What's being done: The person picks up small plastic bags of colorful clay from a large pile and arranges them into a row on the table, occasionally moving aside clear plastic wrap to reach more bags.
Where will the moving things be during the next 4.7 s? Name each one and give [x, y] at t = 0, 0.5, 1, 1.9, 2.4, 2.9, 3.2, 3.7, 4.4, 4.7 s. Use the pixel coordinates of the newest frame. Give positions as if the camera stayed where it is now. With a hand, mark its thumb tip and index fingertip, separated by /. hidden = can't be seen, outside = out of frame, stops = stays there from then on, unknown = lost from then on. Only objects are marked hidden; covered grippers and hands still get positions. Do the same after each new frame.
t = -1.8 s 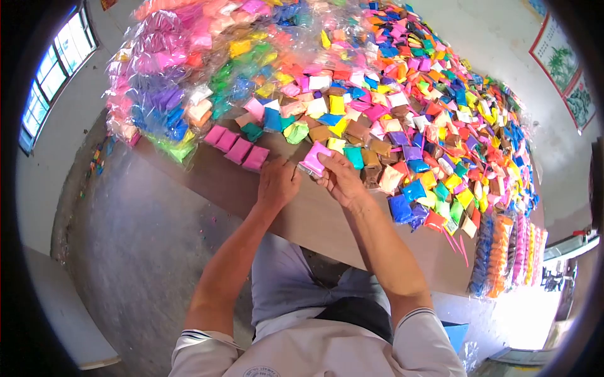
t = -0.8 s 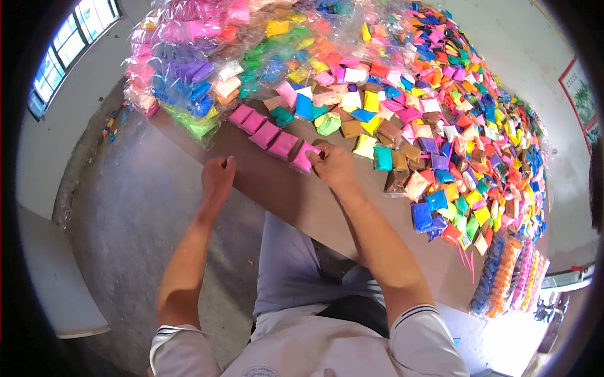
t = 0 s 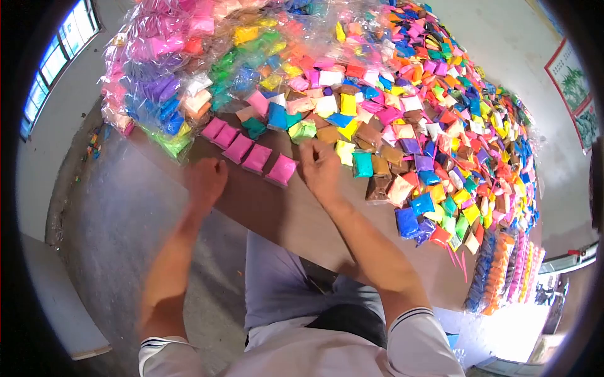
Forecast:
pink clay bag: hidden hidden hidden [351, 141] [312, 179] [295, 183] [290, 179] [293, 179] stops
right hand: [301, 145]/[303, 145] [326, 78]/[324, 70] [317, 68]/[320, 62] [357, 142]/[350, 136] [314, 185]/[314, 170] [294, 193]/[295, 167] [286, 186]/[287, 159] [277, 176]/[277, 153] [313, 79]/[312, 78] [306, 73]/[313, 72]

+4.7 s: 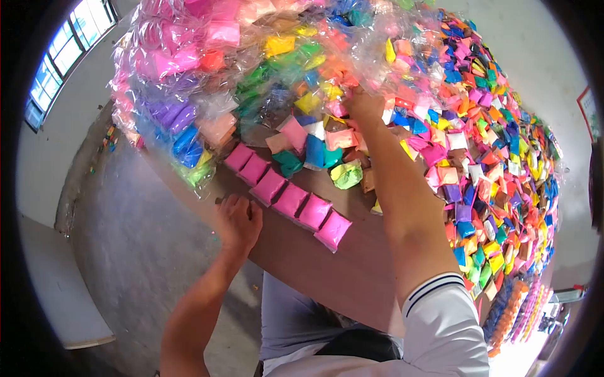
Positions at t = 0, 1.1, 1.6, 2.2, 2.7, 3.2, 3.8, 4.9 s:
pink clay bag: hidden [420, 187] [397, 235] [370, 253] [366, 250] [355, 246] stops
right hand: [348, 96]/[355, 94] [445, 189]/[438, 186] [415, 242]/[412, 242] [385, 270]/[389, 262] [374, 271]/[377, 260] [359, 264]/[363, 252] [381, 229]/[380, 222] [395, 121]/[394, 109]

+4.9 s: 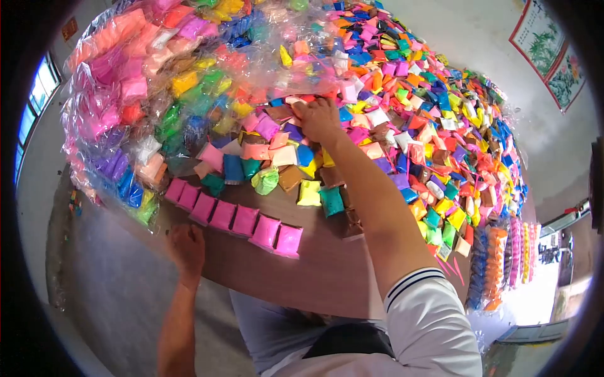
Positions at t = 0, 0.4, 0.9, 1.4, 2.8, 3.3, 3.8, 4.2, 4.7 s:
pink clay bag: hidden hidden hidden hidden [358, 236] [321, 262] [320, 261] [319, 257] [315, 251]
right hand: [303, 118]/[300, 107] [383, 119]/[384, 119] [288, 114]/[283, 103] [273, 109]/[278, 104] [352, 239]/[357, 222] [328, 277]/[331, 249] [334, 274]/[332, 259] [327, 271]/[329, 250] [317, 266]/[320, 249]

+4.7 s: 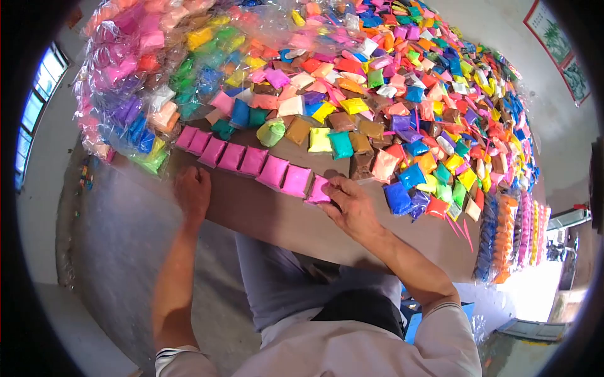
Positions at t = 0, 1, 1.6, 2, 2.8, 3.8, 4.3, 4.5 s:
clear plastic wrap: [297, 23] [297, 23] [297, 23] [297, 23] [297, 23] [297, 23] [298, 14] [290, 10]
right hand: [323, 207]/[326, 188] [336, 192]/[344, 202] [337, 190]/[346, 201] [337, 190]/[347, 201] [337, 191]/[344, 199] [330, 177]/[337, 181] [319, 54]/[333, 35] [300, 43]/[311, 24]

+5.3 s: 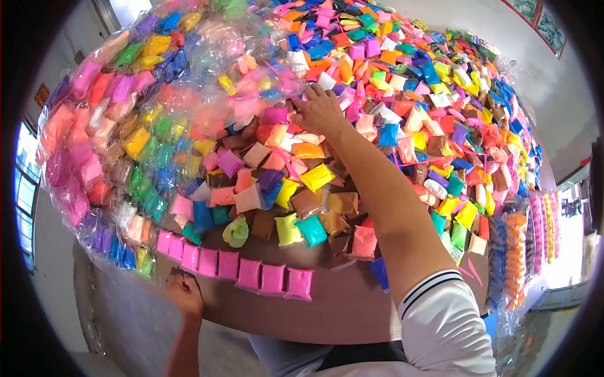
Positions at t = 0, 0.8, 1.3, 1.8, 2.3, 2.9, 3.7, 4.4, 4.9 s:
pink clay bag: hidden hidden hidden hidden hidden [345, 118] [339, 277] [324, 290] [324, 296]
right hand: [297, 114]/[297, 103] [381, 75]/[382, 67] [310, 101]/[313, 85] [324, 100]/[323, 90] [285, 94]/[301, 95] [354, 124]/[350, 126] [342, 291]/[352, 289] [328, 309]/[330, 293] [324, 291]/[326, 276]

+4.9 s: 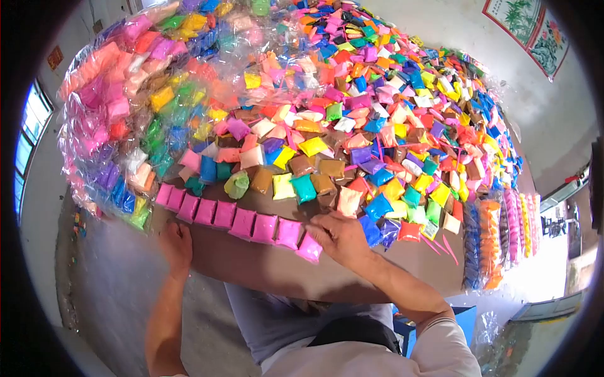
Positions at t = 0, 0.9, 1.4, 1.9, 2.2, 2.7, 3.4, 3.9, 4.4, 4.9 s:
magenta clay bag: hidden hidden hidden hidden hidden hidden [286, 93] [333, 144] [350, 181] [350, 252]
clear plastic wrap: [247, 68] [250, 62] [253, 64] [257, 66] [256, 67] [259, 57] [259, 73] stops
right hand: [312, 232]/[315, 219] [289, 89]/[280, 82] [295, 95]/[290, 96] [314, 88]/[306, 80] [281, 114]/[274, 109] [275, 77]/[267, 65] [286, 96]/[286, 98] [336, 141]/[328, 144] [351, 181]/[346, 187] [352, 250]/[356, 251]

